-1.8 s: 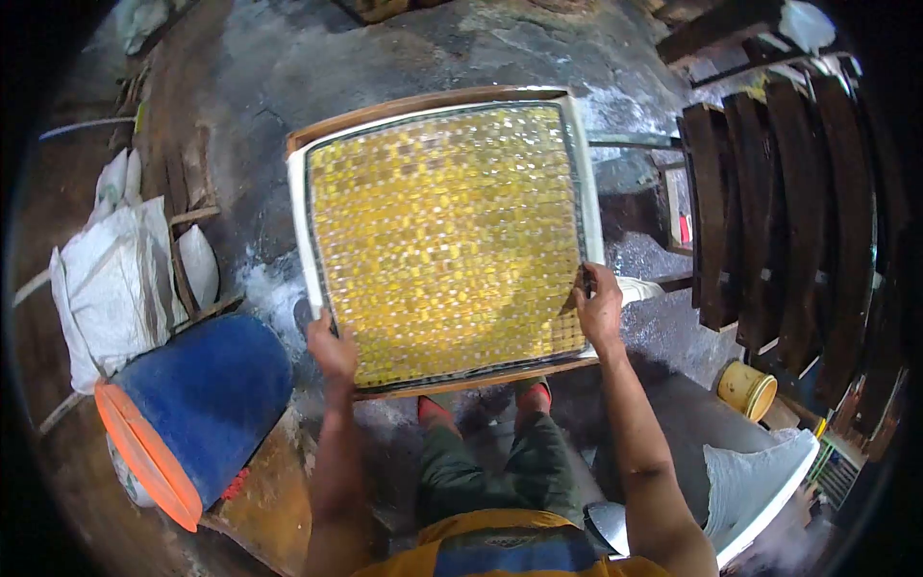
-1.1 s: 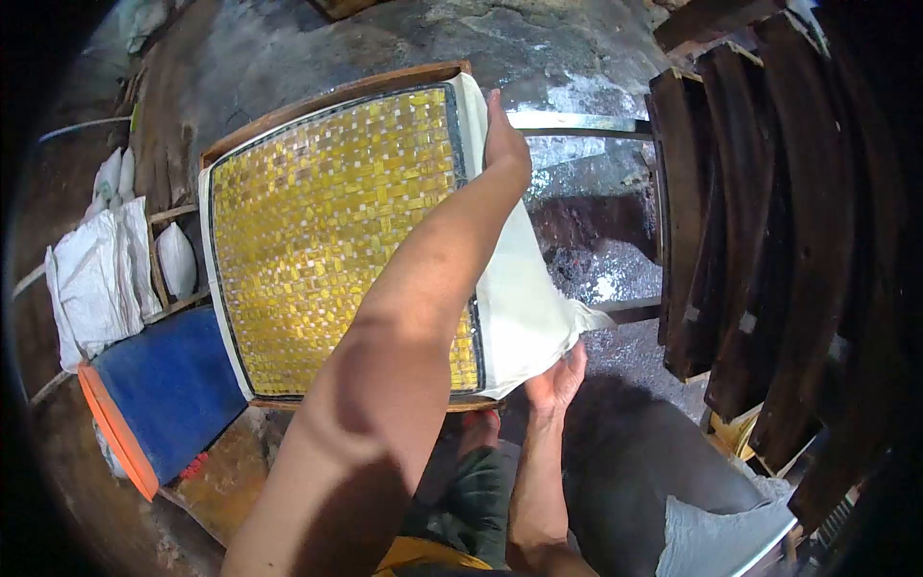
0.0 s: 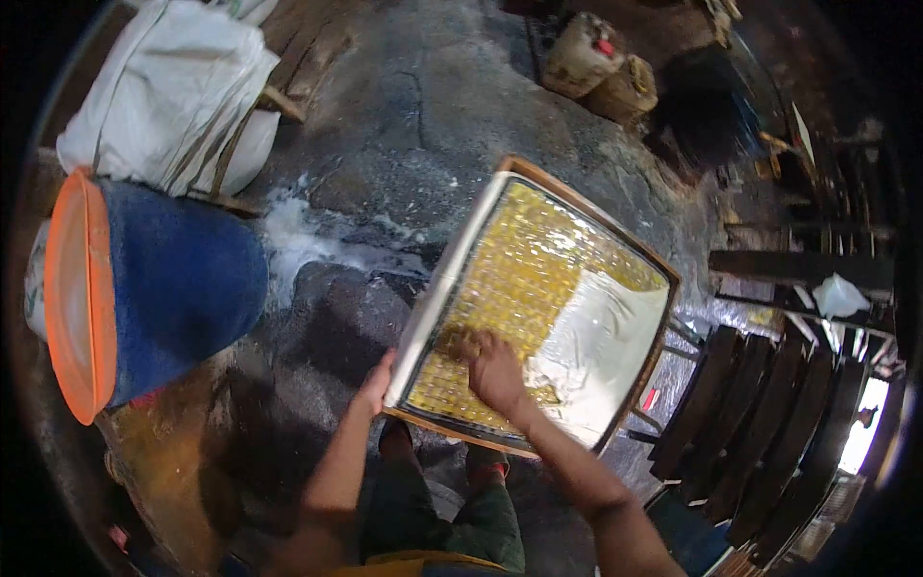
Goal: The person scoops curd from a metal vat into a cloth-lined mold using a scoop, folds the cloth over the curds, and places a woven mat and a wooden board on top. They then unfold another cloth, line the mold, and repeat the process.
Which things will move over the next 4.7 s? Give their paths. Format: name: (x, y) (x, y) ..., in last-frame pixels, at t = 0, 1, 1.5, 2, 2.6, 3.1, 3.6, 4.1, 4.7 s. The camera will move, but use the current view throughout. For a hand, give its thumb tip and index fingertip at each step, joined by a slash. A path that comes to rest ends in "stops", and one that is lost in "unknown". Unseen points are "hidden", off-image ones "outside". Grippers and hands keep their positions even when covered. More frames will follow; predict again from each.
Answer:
white cheesecloth: (594, 346) (565, 343) (463, 267) (463, 267) (463, 267) hidden hidden hidden hidden
wooden board with battens: hidden hidden (826, 509) (811, 547) (753, 480) (605, 370) (588, 352) (579, 349) (606, 390)
left hand: (391, 352)/(406, 365) (539, 433)/(537, 400) (842, 468)/(834, 458) (821, 508)/(818, 504) (625, 514)/(637, 493) (450, 413)/(459, 394) (446, 378)/(438, 368) (443, 364)/(426, 380) (498, 460)/(521, 427)
right hand: (475, 359)/(462, 339) (669, 369)/(674, 364) (617, 546)/(619, 541) (686, 565)/(685, 565) outside/(739, 576) (661, 469)/(656, 469) (635, 442)/(627, 441) (645, 451)/(641, 450) (523, 571)/(519, 571)

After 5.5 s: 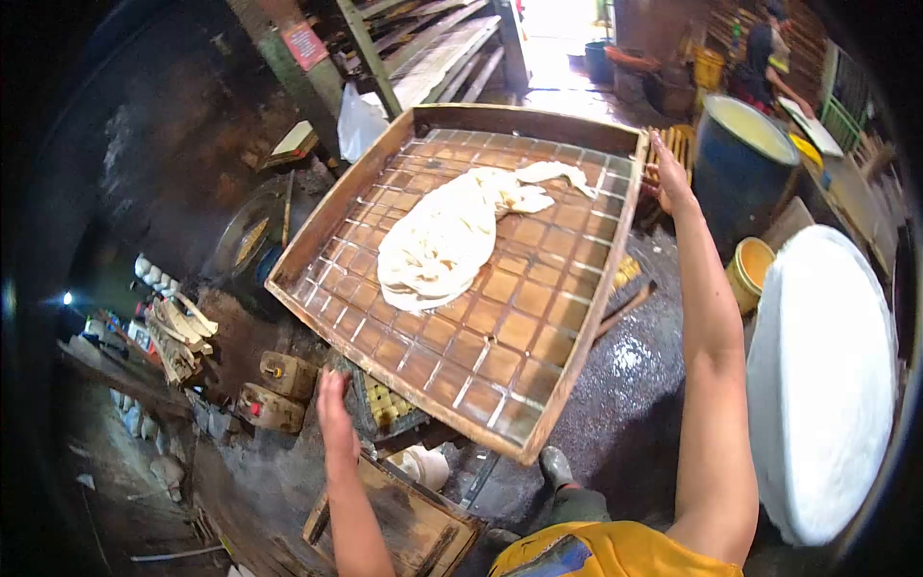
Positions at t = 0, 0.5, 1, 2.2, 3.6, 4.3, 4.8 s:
square wooden mold with grid bottom: (469, 274) (484, 302) (460, 357) (386, 513) (387, 519) (384, 519) (373, 515)
left hand: (332, 373)/(334, 360) (294, 358)/(309, 361) (280, 410)/(284, 402) (325, 570)/(318, 560) outside outside (295, 548)/(306, 540)
right hand: (657, 136)/(650, 147) (700, 185)/(672, 194) (678, 344)/(646, 327) (402, 484)/(402, 477) (465, 506)/(465, 504) (452, 517)/(453, 505) (330, 459)/(313, 443)

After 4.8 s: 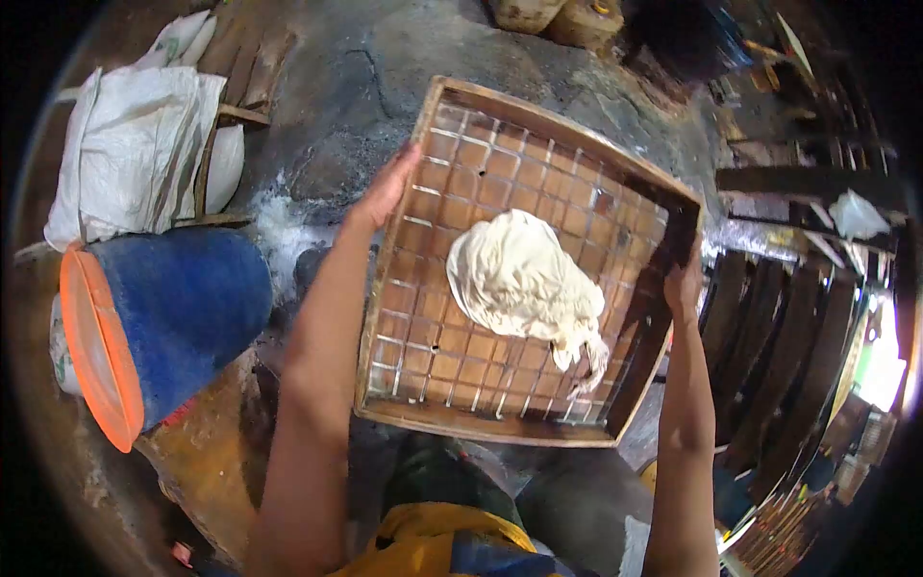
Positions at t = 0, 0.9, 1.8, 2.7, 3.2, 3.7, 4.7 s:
square wooden mold with grid bottom: (526, 267) (536, 269) (547, 415) stops
cream cheesecloth: (526, 286) (526, 286) (660, 397) outside outside outside (629, 570)
left hand: (411, 149)/(425, 151) (331, 126)/(342, 127) (634, 474)/(679, 428) outside outside outside outside
right hand: (678, 263)/(699, 231) (673, 258)/(694, 228) (726, 574)/(752, 565) outside outside outside outside

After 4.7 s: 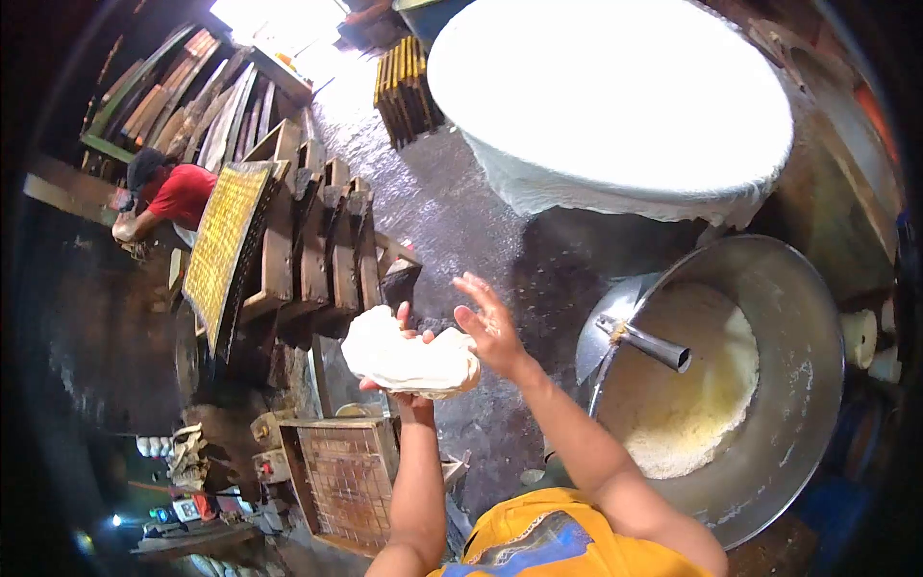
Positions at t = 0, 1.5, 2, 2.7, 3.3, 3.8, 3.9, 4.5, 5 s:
cream cheesecloth: (408, 356) (307, 419) (240, 546) outside outside outside outside outside outside
left hand: (356, 387)/(401, 314) (395, 458)/(379, 432) (297, 513)/(291, 493) outside/(248, 555) outside (304, 574)/(286, 552) outside/(223, 567) unknown
right hand: (459, 310)/(462, 285) (158, 416)/(170, 405) unknown

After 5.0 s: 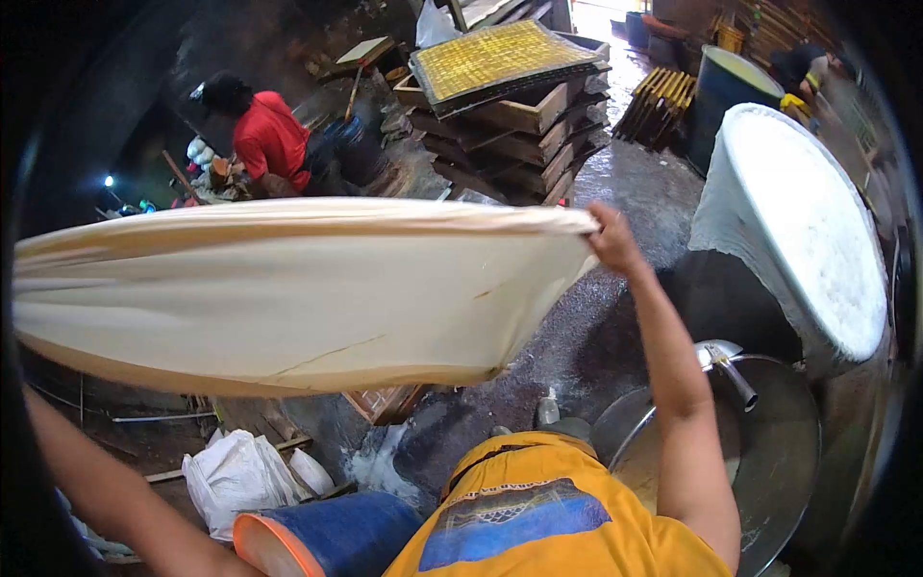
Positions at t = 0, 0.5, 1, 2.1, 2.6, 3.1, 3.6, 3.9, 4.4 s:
cream cheesecloth: (310, 296) (352, 276) (382, 343) (262, 281) (276, 263) (284, 253) (347, 297) (364, 306) (387, 299)
right hand: (581, 230)/(583, 221) (594, 19)/outside (640, 58)/(619, 26) outside unknown

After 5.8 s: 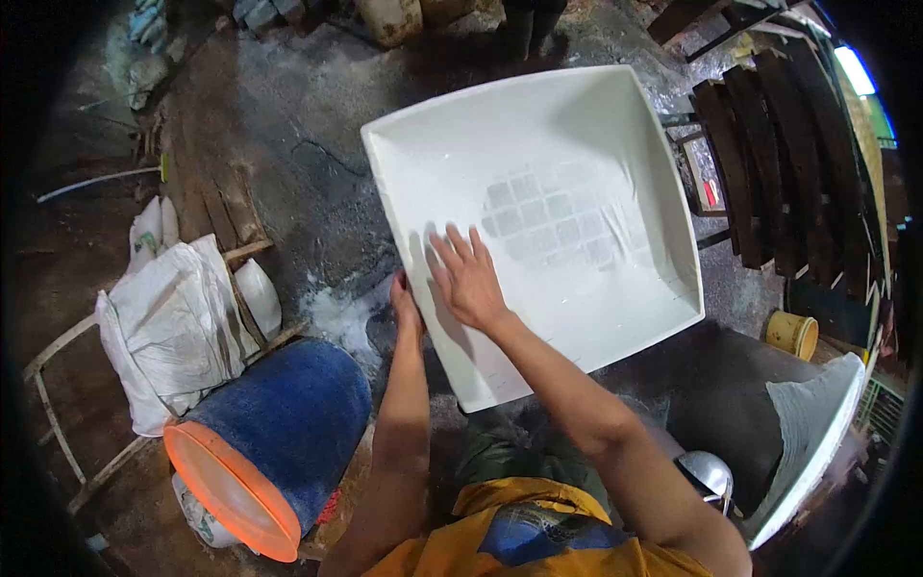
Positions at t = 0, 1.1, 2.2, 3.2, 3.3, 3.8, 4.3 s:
cream cheesecloth: (537, 231) (580, 256) stops
metal scoop with handle: (705, 475) (705, 475) (620, 513) (586, 470) (593, 490) (673, 540) (634, 367)
left hand: (407, 271)/(413, 269) (471, 275)/(468, 267) (689, 510)/(696, 499) (687, 511)/(697, 501) (688, 516)/(698, 505) (667, 468)/(671, 444) (548, 411)/(560, 397)
right hand: (443, 271)/(440, 238) (648, 378)/(654, 372) (629, 526)/(625, 526) (574, 530)/(572, 524) (582, 547)/(580, 542) outside (629, 486)/(629, 486)

